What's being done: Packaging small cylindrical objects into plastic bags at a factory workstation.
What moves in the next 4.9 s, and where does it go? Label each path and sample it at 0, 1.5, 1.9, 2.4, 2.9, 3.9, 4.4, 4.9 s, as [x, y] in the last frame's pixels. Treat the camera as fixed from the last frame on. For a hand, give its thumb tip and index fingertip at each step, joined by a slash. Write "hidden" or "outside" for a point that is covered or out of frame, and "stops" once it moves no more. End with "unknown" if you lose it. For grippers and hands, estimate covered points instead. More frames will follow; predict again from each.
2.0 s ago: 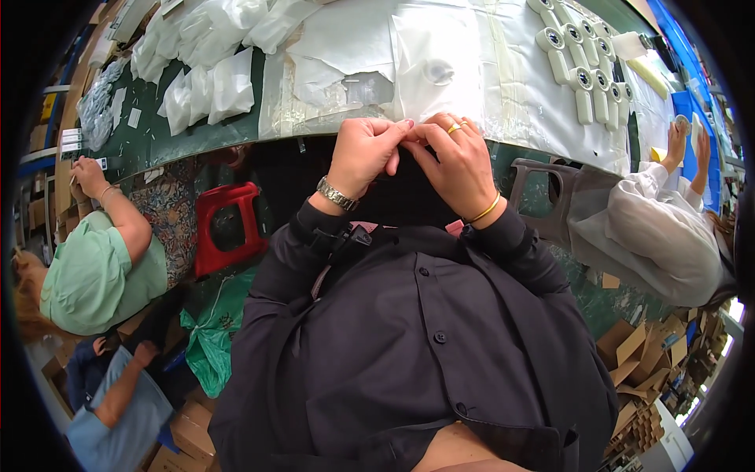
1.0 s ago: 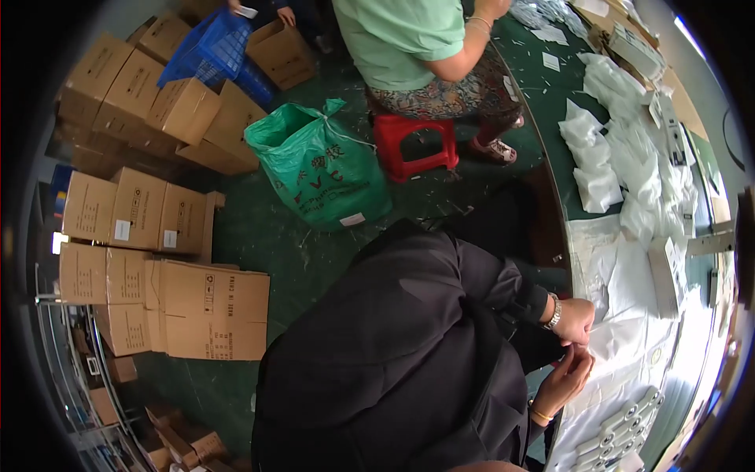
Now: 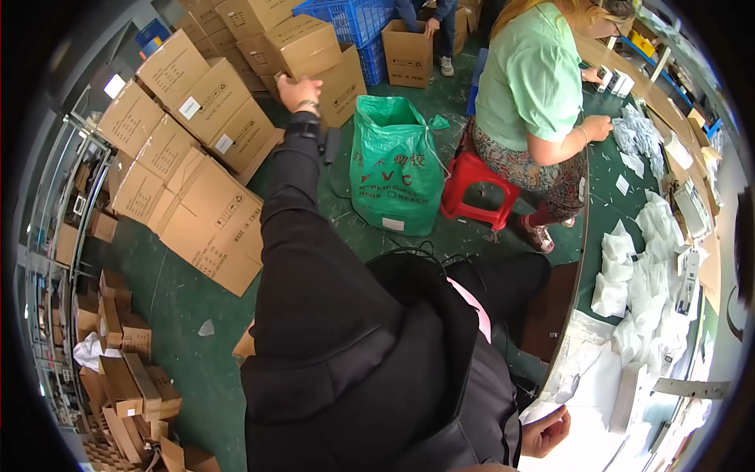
white plastic bag with a mini fan inside: [578, 415] [557, 430] [556, 429] [556, 428] [549, 414] [548, 413] [550, 419] [602, 382]
left hand: [308, 74]/[287, 74] [554, 399]/[545, 388] [542, 402]/[531, 395] [545, 401]/[534, 396] [545, 377]/[541, 374] [566, 406]/[561, 398] [559, 418]/[575, 411] [591, 387]/[601, 371]
right hand: [564, 411]/[568, 413] [517, 435]/[520, 440] [528, 411]/[532, 415] [528, 406]/[528, 413] outside [553, 431]/[540, 432] [544, 432]/[541, 436] outside

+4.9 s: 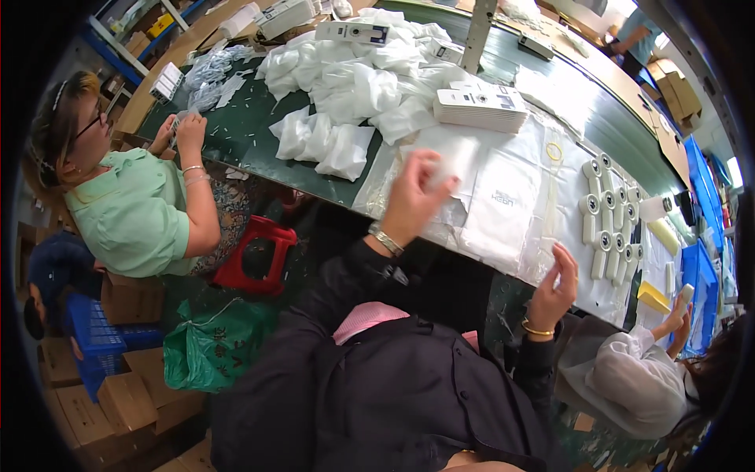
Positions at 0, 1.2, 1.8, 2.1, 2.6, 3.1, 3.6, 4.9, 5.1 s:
cream handheld mini fan: [589, 216] hidden [508, 234] [507, 244] [522, 245] [511, 252] [504, 261] [496, 214] [496, 212]
translucent white plastic bag: [501, 206] [501, 206] [501, 206] [501, 206] [506, 204] [505, 207] [511, 209] [490, 217] [490, 213]
left hand: [452, 181]/[435, 163] [495, 248]/[496, 228] [503, 217]/[513, 216] [493, 236]/[502, 226] [486, 233]/[485, 223] [488, 221]/[483, 215] [499, 224]/[494, 216] [473, 245]/[475, 261] [477, 230]/[468, 234]
right hand: [552, 259]/[555, 249] [590, 222]/[599, 213] [518, 252]/[522, 227] [493, 273]/[510, 247] [498, 270]/[523, 249] [491, 282]/[513, 255] [485, 284]/[512, 242] [486, 220]/[504, 201] [489, 214]/[509, 193]

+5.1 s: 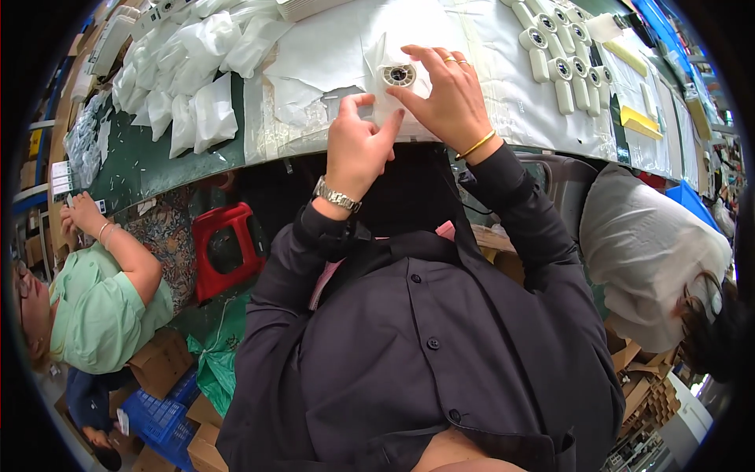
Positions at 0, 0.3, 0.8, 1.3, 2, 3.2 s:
cream handheld mini fan: [399, 80] [400, 87] [416, 100] [413, 89] [410, 92] [402, 112]
translucent white plastic bag: [395, 85] [395, 86] [408, 98] [416, 104] [409, 95] [397, 119]
left hand: [391, 110]/[386, 119] [392, 106]/[390, 118] [385, 147]/[388, 153] [379, 146]/[379, 157] [378, 142]/[380, 163] [367, 146]/[377, 133]
right hand: [398, 86]/[409, 53] [399, 94]/[407, 57] [439, 116]/[444, 82] [455, 150]/[453, 135] [387, 163]/[392, 150] [426, 150]/[417, 139]

